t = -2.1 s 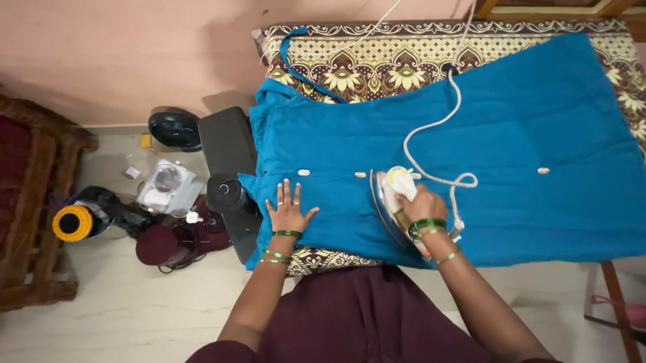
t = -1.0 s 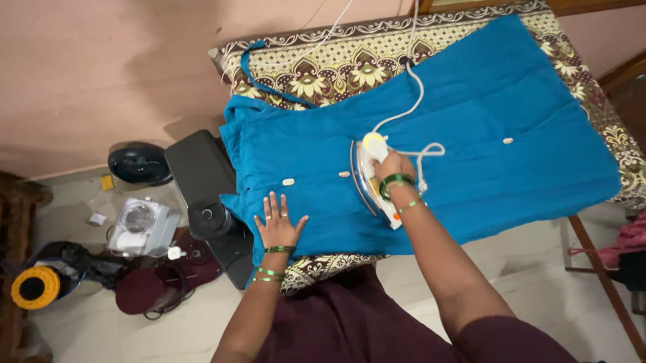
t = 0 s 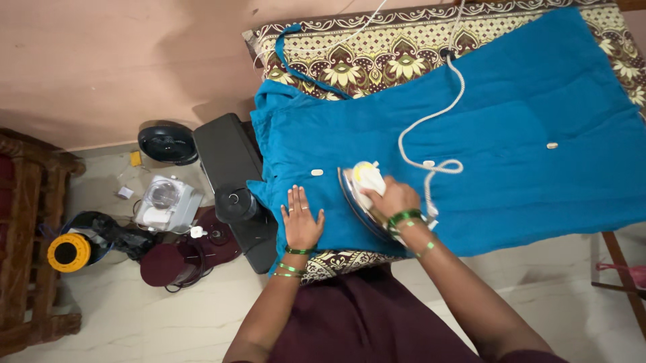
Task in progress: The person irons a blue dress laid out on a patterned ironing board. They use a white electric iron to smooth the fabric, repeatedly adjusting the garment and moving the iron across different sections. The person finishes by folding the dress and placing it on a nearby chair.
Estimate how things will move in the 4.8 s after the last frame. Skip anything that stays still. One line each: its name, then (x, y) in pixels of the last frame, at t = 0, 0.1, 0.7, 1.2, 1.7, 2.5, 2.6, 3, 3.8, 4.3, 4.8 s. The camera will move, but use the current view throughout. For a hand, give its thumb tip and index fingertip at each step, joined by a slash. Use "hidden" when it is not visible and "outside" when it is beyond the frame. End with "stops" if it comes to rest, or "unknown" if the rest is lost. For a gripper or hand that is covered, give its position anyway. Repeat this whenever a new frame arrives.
white electric iron: (373, 202) (366, 193) (359, 202) (437, 221) (559, 212) outside outside outside outside outside outside
left hand: (321, 211)/(299, 188) (320, 211)/(300, 188) (318, 211)/(300, 187) (374, 204)/(363, 179) (449, 221)/(434, 189) (428, 228)/(419, 196) (426, 226)/(418, 195) (478, 210)/(464, 181) (584, 170)/(573, 138) (587, 160)/(574, 135) (586, 157)/(575, 132)
right hand: (361, 190)/(385, 187) (352, 178)/(375, 174) (348, 195)/(365, 189) (424, 215)/(431, 207) (544, 205)/(553, 199) outside outside outside outside outside outside

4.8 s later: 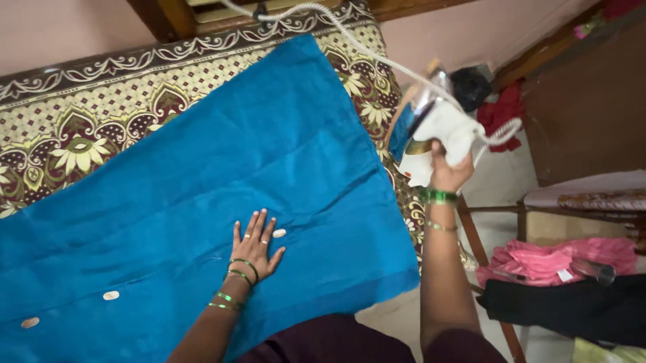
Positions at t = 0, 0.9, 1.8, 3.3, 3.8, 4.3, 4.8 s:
white electric iron: (436, 131) (439, 172) (398, 177) (385, 168) stops
blue buttoned dress: (187, 237) (170, 234) (181, 253) (200, 248) (205, 321) (264, 323) outside
left hand: (282, 249)/(272, 219) (269, 233)/(264, 230) (158, 298)/(136, 277) outside outside outside outside
right hand: (432, 142)/(449, 136) (432, 182)/(443, 175) (386, 184)/(404, 178) (191, 359)/(195, 346) outside outside outside

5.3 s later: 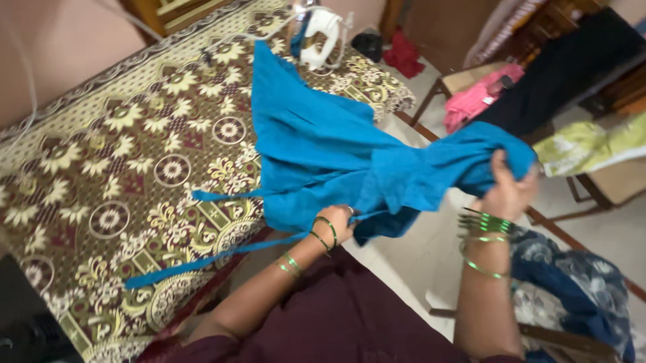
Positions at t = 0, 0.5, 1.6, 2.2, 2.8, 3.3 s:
blue buttoned dress: (363, 161) (457, 232) (534, 217) (572, 181) (544, 162) (601, 118)
left hand: (360, 222)/(357, 213) (404, 250)/(407, 230) (517, 115)/(520, 111) (618, 116)/(621, 115) (556, 80)/(554, 83) outside
right hand: (497, 153)/(509, 147) outside (628, 268)/(633, 245) outside outside (645, 132)/outside

